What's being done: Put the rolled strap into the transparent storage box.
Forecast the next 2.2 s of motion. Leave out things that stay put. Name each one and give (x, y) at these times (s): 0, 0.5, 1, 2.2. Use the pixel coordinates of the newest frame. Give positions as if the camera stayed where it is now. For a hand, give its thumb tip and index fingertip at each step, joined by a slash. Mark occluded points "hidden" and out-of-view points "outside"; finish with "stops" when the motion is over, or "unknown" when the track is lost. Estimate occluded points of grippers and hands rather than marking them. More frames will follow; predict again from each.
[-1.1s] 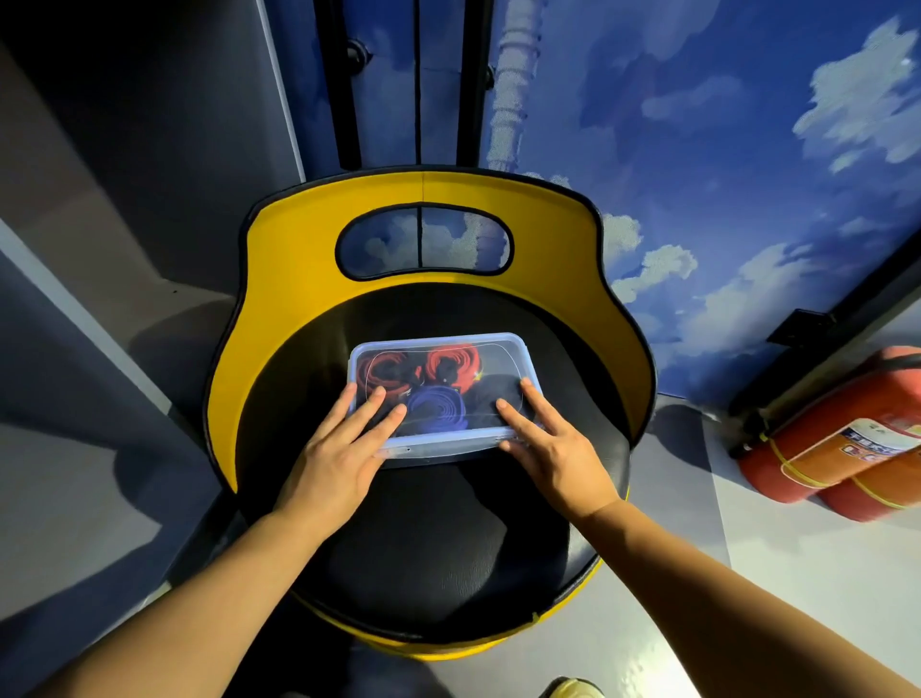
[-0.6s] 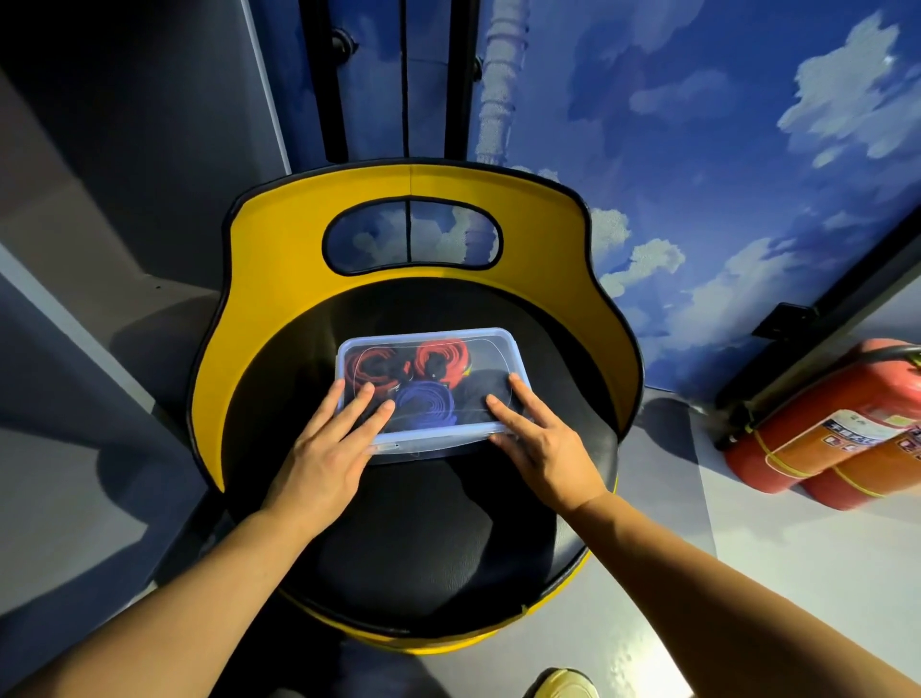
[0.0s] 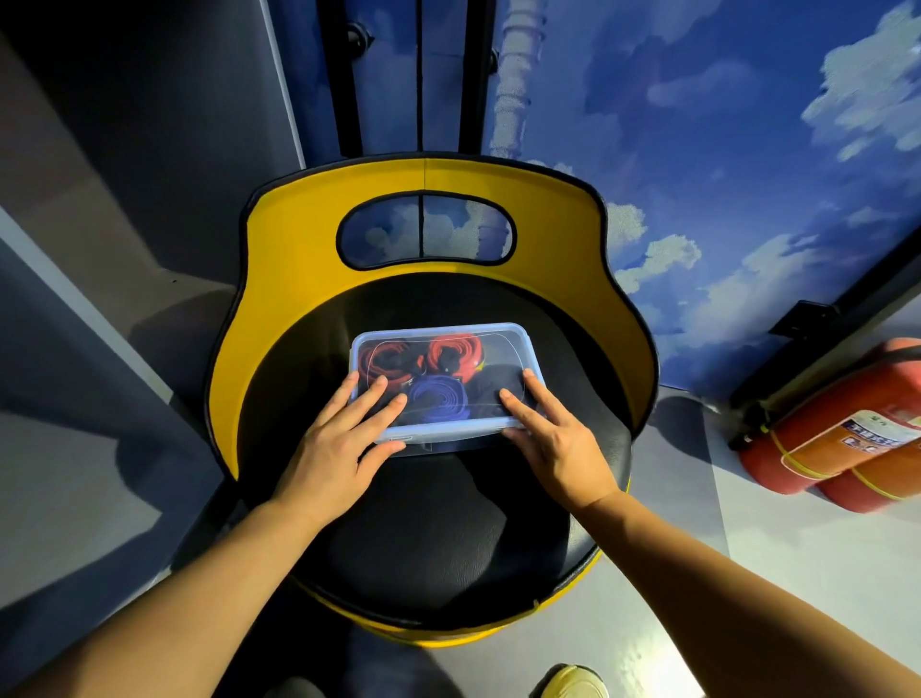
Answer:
left hand: (400, 438)/(399, 396) (395, 446)/(395, 397) (376, 442)/(392, 394) (396, 446)/(393, 395)
right hand: (510, 431)/(505, 393) (510, 430)/(505, 393) (484, 435)/(501, 394) (483, 435)/(499, 395)

